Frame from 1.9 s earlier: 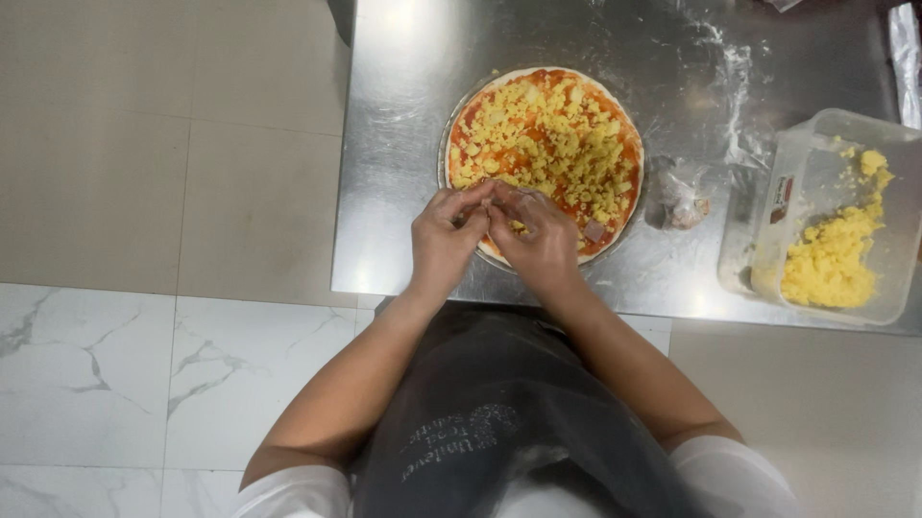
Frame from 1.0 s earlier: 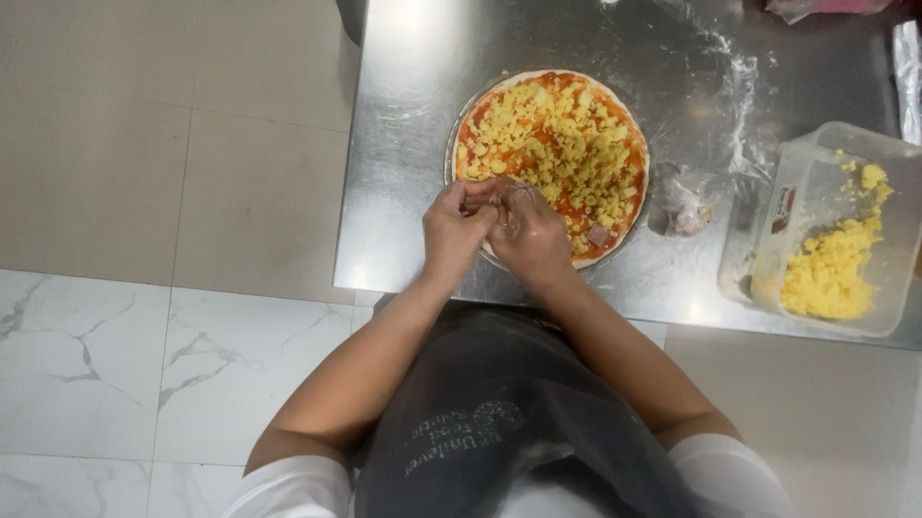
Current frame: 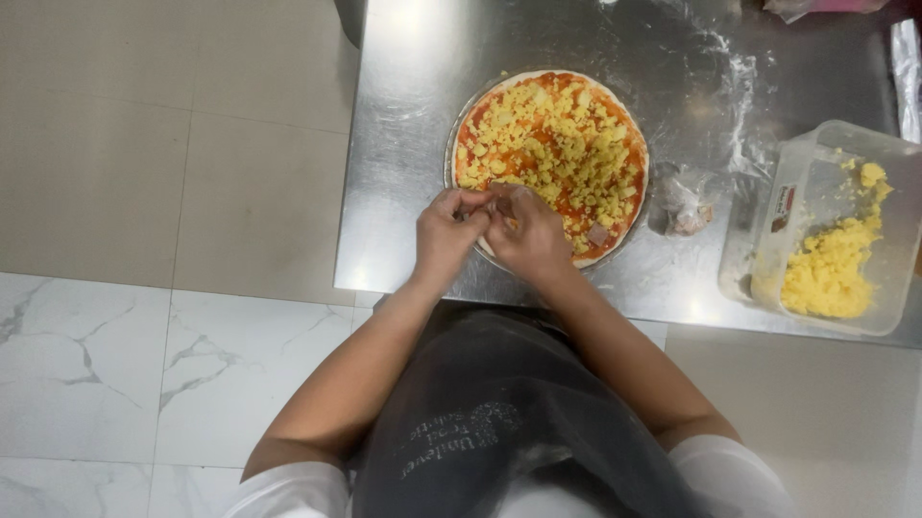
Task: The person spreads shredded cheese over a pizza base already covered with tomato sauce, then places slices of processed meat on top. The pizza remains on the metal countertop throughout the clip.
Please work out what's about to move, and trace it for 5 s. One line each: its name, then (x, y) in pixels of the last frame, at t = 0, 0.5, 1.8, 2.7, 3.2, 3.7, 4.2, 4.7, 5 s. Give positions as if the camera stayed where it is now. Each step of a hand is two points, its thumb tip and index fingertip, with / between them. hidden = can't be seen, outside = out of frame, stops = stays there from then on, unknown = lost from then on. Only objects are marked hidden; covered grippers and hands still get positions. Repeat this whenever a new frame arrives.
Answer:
pink ham square: (491, 204) (494, 205) hidden (455, 192) (467, 180) (468, 187) (469, 186) (479, 182) (501, 173)
left hand: (485, 215)/(488, 198) (486, 215)/(492, 199) (489, 198)/(490, 183) (452, 191)/(449, 170) (463, 183)/(468, 164) (463, 197)/(474, 170) (468, 192)/(476, 166) (473, 184)/(476, 167) (493, 193)/(489, 165)
right hand: (496, 209)/(496, 188) (493, 211)/(500, 188) (501, 187)/(504, 161) (485, 173)/(488, 173) (473, 190)/(472, 173) (481, 201)/(472, 177) (473, 207)/(477, 182) (486, 201)/(487, 185) (507, 186)/(514, 164)

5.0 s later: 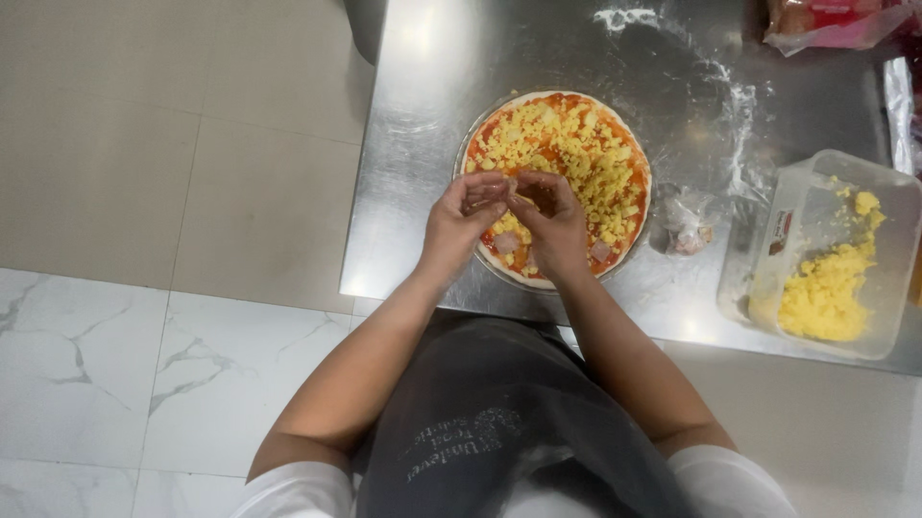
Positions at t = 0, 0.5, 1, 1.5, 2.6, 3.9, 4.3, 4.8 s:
pink ham square: (510, 187) (508, 191) (510, 197) (500, 170) (494, 173) (462, 158) (471, 145) (514, 131)
left hand: (502, 206)/(499, 179) (501, 202)/(501, 180) (507, 207)/(509, 183) (498, 179)/(492, 162) (492, 172)/(488, 157) (459, 145)/(453, 111) (466, 136)/(466, 101) (505, 131)/(530, 87)
right hand: (515, 200)/(523, 179) (517, 205)/(516, 185) (513, 204)/(517, 184) (498, 183)/(506, 149) (497, 178)/(506, 145) (484, 158)/(481, 146) (501, 128)/(488, 129) (614, 119)/(621, 123)

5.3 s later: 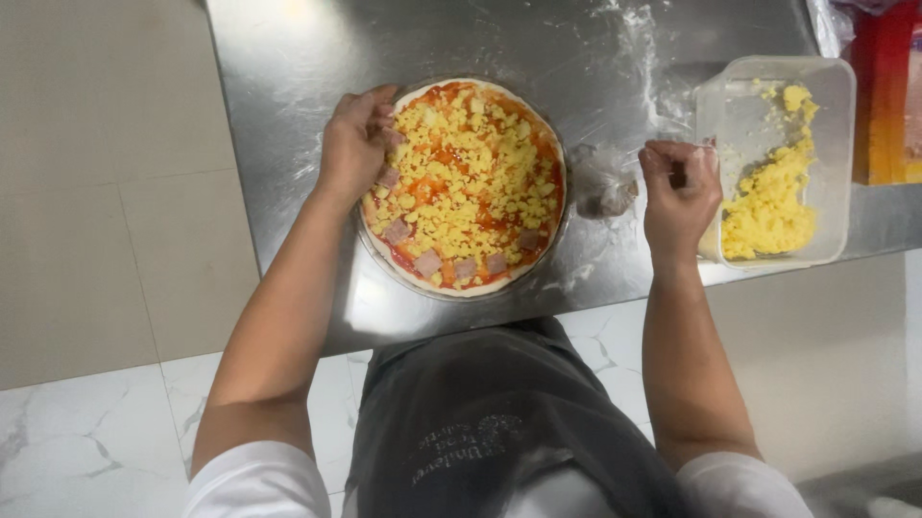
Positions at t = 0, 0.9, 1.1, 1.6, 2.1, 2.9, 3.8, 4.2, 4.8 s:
small clear plastic bag of ham: (605, 184) (621, 184) (628, 188) (641, 193) hidden hidden hidden hidden hidden
stack of ham squares: hidden (632, 184) (634, 189) (693, 170) (652, 192) (550, 180) (461, 174) (520, 163) (551, 113)
left hand: (385, 133)/(399, 85) (631, 202)/(596, 169) (632, 173)/(601, 147) (626, 191)/(615, 172) (653, 201)/(638, 172) (561, 191)/(546, 169) (458, 185)/(452, 163) (520, 163)/(515, 144) (545, 126)/(544, 117)
right hand: (643, 153)/(650, 150) (620, 192)/(630, 160) (618, 204)/(625, 172) (699, 181)/(687, 151) (660, 214)/(666, 177) (564, 176)/(565, 162) (533, 144)/(543, 141) (534, 169)/(532, 148) (551, 131)/(562, 103)

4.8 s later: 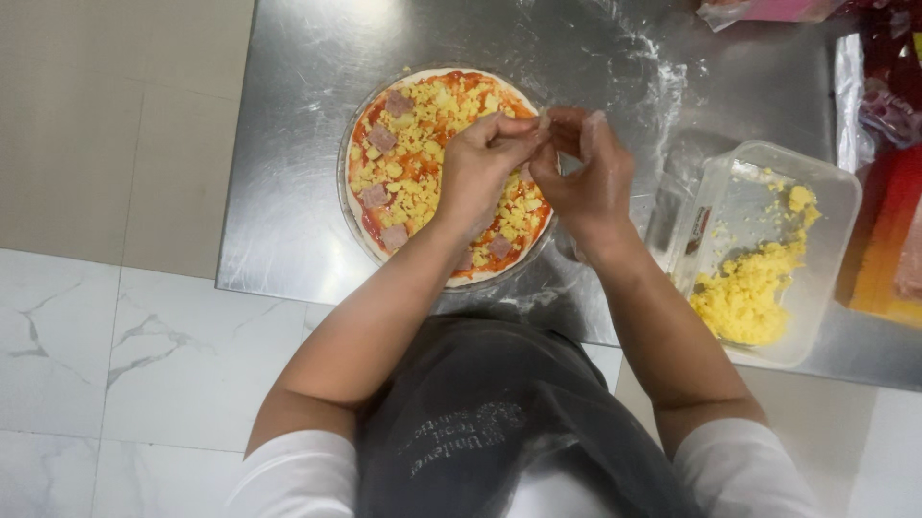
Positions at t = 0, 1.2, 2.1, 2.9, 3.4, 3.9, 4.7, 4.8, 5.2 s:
stack of ham squares: (543, 124) (531, 157) hidden (459, 145) (501, 155) (507, 145) (508, 145) (511, 141) (505, 134)
left hand: (535, 135)/(538, 128) (528, 174)/(535, 152) (537, 188)/(534, 185) (450, 158)/(464, 119) (495, 154)/(497, 134) (492, 151)/(502, 129) (503, 160)/(504, 133) (497, 154)/(501, 124) (504, 144)/(505, 118)
right hand: (538, 141)/(554, 115) (536, 215)/(547, 194) (535, 236)/(539, 231) (528, 143)/(518, 144) (518, 157)/(516, 145) (514, 163)/(517, 144) (515, 162)/(520, 149) (514, 160)/(518, 138) (511, 150)/(515, 128)

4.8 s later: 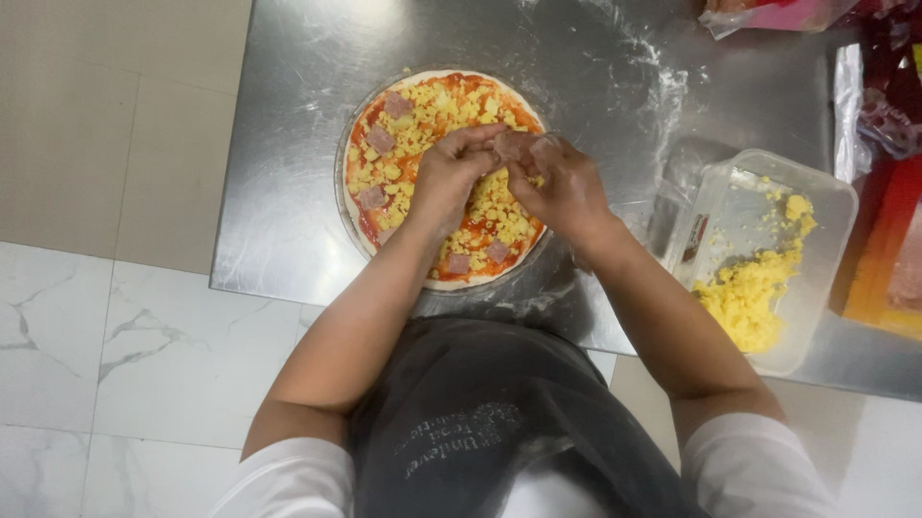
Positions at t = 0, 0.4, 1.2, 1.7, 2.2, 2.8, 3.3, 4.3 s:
stack of ham squares: (510, 147) (504, 139) (516, 130) (511, 128) (550, 72) hidden hidden hidden
pink ham square: hidden hidden hidden hidden hidden (461, 89) (466, 94) (474, 103)
small stack of ham squares: (639, 272) (639, 272) (639, 272) (639, 272) (639, 272) (639, 272) (639, 272) (574, 230)
left hand: (496, 159)/(500, 129) (504, 149)/(505, 124) (514, 138)/(515, 118) (507, 132)/(504, 111) (544, 79)/(535, 69) (446, 86)/(465, 76) (481, 79)/(485, 81) (571, 236)/(571, 221)
right hand: (513, 165)/(517, 143) (510, 156)/(514, 135) (513, 151)/(526, 121) (507, 144)/(517, 115) (551, 72)/(550, 60) (500, 116)/(503, 110) (651, 126)/(661, 126) (572, 244)/(575, 232)

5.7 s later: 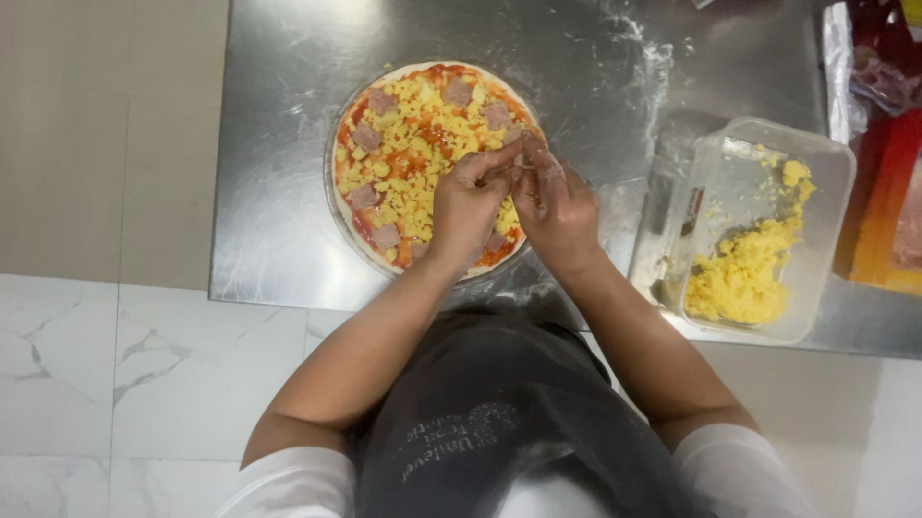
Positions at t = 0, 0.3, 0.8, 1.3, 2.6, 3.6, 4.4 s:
small stack of ham squares: (519, 158) (526, 163) (523, 167) (521, 170) (480, 165) (500, 185) (503, 190)
left hand: (503, 183)/(514, 152) (508, 177)/(523, 150) (506, 181)/(518, 156) (510, 176)/(508, 160) (460, 171)/(476, 155) (491, 193)/(491, 173) (490, 194)/(493, 171)
right hand: (527, 170)/(533, 142) (531, 176)/(539, 145) (526, 170)/(537, 141) (523, 171)/(534, 144) (495, 165)/(486, 142) (513, 198)/(512, 178) (510, 194)/(508, 176)

